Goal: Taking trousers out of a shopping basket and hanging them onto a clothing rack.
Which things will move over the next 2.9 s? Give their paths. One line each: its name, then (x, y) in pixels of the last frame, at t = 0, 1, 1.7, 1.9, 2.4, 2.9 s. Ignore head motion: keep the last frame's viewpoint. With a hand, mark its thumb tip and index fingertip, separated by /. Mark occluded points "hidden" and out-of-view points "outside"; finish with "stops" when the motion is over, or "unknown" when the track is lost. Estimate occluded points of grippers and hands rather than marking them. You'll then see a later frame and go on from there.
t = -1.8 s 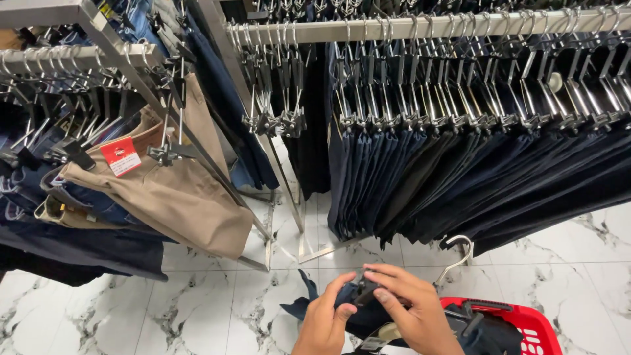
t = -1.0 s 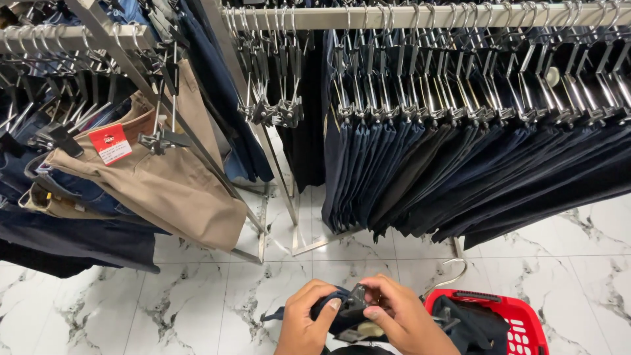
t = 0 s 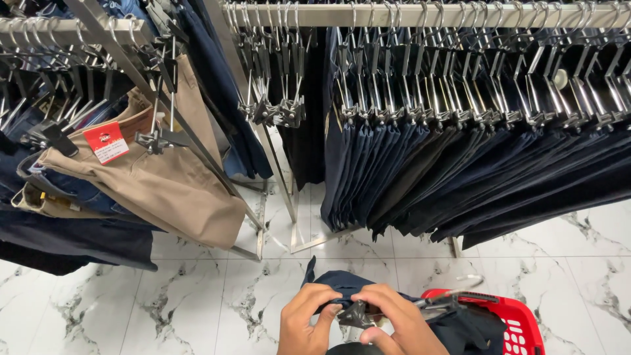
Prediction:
navy blue trousers: (345, 291) (353, 292) (376, 292) (369, 290) (348, 285) (368, 275)
metal clip hanger: (399, 312) (404, 284) (411, 285) (397, 274) (384, 260) (361, 250)
left hand: (336, 299)/(341, 300) (335, 276)/(339, 271) (344, 276)/(351, 262) (334, 269)/(337, 257) (305, 247)/(302, 224) (354, 243)/(357, 245)
right hand: (360, 331)/(353, 299) (358, 282)/(359, 266) (351, 290)/(361, 256) (385, 285)/(406, 287) (387, 269)/(390, 264) (396, 269)/(393, 253)

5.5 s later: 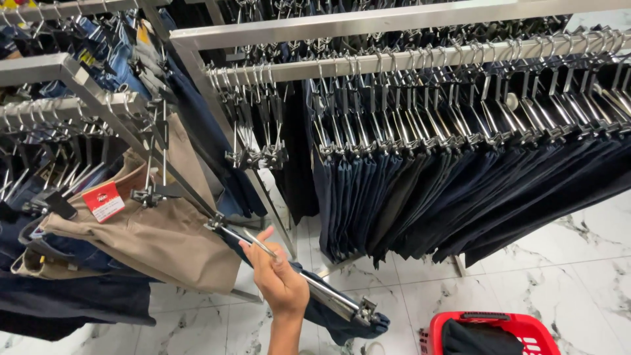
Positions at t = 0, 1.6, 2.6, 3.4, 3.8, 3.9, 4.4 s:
navy blue trousers: (320, 306) (318, 327) (324, 311) (312, 299) (306, 301) (321, 303) (312, 310)
metal clip hanger: (288, 268) (273, 268) (258, 280) (264, 278) (264, 279) (260, 281) (260, 284)
left hand: (271, 256)/(288, 259) (245, 249)/(267, 253) (215, 282)/(249, 273) (224, 275)/(256, 266) (220, 275)/(252, 267) (217, 281)/(250, 271) (216, 280)/(250, 271)
right hand: (513, 351)/(488, 320) outside/(356, 343) (337, 349)/(350, 295) (335, 354)/(339, 325) (336, 352)/(335, 320) (357, 321)/(359, 301) (374, 313)/(375, 318)

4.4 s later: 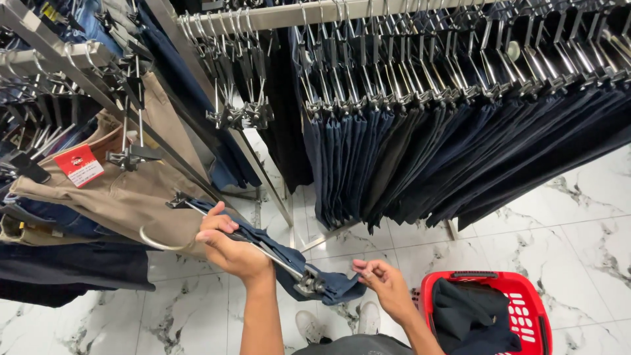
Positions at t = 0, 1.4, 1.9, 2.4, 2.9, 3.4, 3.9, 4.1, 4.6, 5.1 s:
navy blue trousers: (301, 268) (315, 261) (339, 276) (304, 270) (362, 263) (358, 264) (345, 267) stops
metal clip hanger: (245, 242) (262, 244) (305, 245) (359, 261) (443, 245) (458, 233) (455, 234) (452, 239) (444, 238) (442, 246)
left hand: (197, 238)/(234, 230) (226, 243)/(256, 238) (297, 227)/(305, 239) (365, 248)/(366, 261) (329, 274)/(324, 266) (322, 284)/(326, 264) (336, 303)/(336, 286) (319, 292)/(315, 269) (336, 304)/(332, 293) (311, 290)/(304, 269)
right hand: (364, 271)/(364, 276) (339, 285)/(340, 269) (384, 270)/(379, 261) (364, 271)/(366, 261) (443, 246)/(437, 248) (455, 237)/(450, 236) (457, 233)/(449, 234) (451, 239)/(444, 240) (444, 238)/(437, 239) (439, 246)/(431, 246)

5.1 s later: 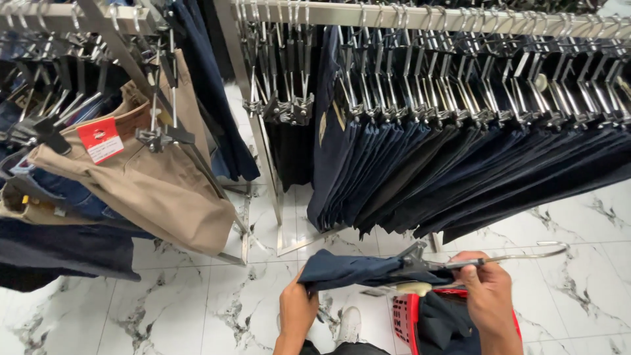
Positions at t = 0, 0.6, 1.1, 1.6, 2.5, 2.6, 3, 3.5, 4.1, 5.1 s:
navy blue trousers: (360, 271) (362, 275) (353, 265) (342, 262) (380, 249) (377, 253) (373, 260) (364, 265) (357, 253) (394, 264)
metal clip hanger: (465, 262) (448, 256) (431, 255) (408, 269) (408, 252) (416, 248) (407, 248) (400, 246) (391, 254) (455, 240)
left hand: (317, 294)/(310, 273) (320, 296)/(316, 297) (325, 300)/(319, 308) (301, 291)/(311, 286) (327, 285)/(331, 274) (323, 292)/(335, 283) (319, 302)/(329, 310) (319, 301)/(328, 307) (338, 291)/(321, 245) (323, 276)/(310, 254)
right hand: (465, 262)/(452, 261) (449, 255)/(440, 257) (433, 255)/(426, 255) (412, 278)/(400, 262) (410, 258)/(402, 241) (417, 256)/(411, 238) (410, 255)/(403, 238) (402, 255)/(396, 237) (390, 262)/(384, 242) (450, 246)/(446, 228)

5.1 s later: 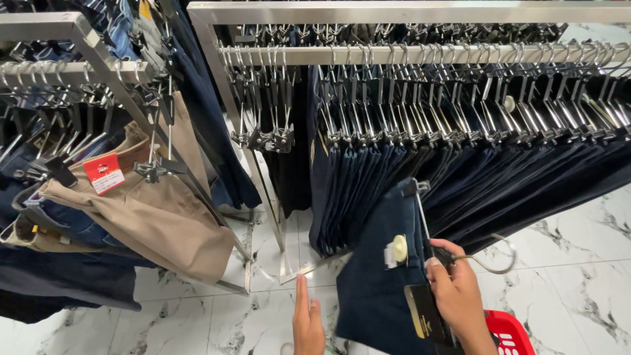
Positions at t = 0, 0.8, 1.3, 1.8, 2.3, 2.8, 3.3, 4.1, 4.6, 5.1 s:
navy blue trousers: (380, 281) (371, 284) (373, 276) (347, 281) (341, 262) (317, 286) (313, 281) (313, 296) (293, 244) (296, 306)
metal clip hanger: (437, 255) (401, 263) (417, 253) (335, 262) (332, 266) (296, 262) (276, 266) (343, 268) (308, 263) (268, 279)
left hand: (314, 296)/(302, 275) (347, 298)/(331, 262) (341, 297)/(328, 264) (331, 265)/(336, 243) (342, 286)/(329, 241) (310, 270)/(306, 247) (288, 263)/(290, 246) (344, 270)/(345, 248) (316, 269)/(316, 247) (277, 282)/(280, 261)
right hand: (431, 261)/(428, 243) (401, 271)/(399, 250) (414, 260)/(412, 240) (342, 301)/(330, 268) (334, 294)/(337, 256) (367, 271)/(375, 244) (373, 265)/(382, 257) (327, 295)/(328, 276) (355, 279)/(359, 261) (358, 270)/(363, 257)

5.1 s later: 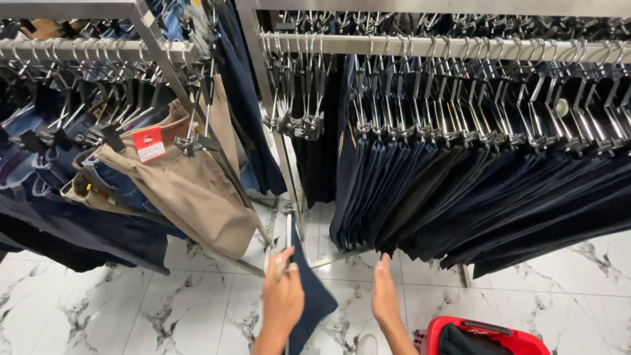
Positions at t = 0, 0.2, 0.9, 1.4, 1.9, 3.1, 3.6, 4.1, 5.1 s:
navy blue trousers: (311, 294) (308, 306) (337, 276) (327, 254) (373, 273) (357, 270) (347, 276) (337, 267) (323, 179)
metal clip hanger: (287, 264) (352, 262) (332, 255) (353, 260) (402, 252) (408, 253) (402, 255) (383, 241) (343, 150)
left hand: (296, 268)/(300, 248) (350, 267)/(356, 249) (340, 261)/(339, 241) (373, 286)/(350, 243) (339, 292)/(338, 270) (318, 304)/(317, 281) (304, 304)/(307, 281) (300, 297)/(304, 274) (336, 234)/(347, 210)
right hand: (377, 268)/(383, 256) (346, 279)/(345, 265) (353, 285)/(351, 272) (355, 276)/(350, 263) (400, 260)/(408, 281) (405, 263)/(408, 283) (398, 264)/(402, 283) (374, 253)/(381, 251) (334, 149)/(348, 124)

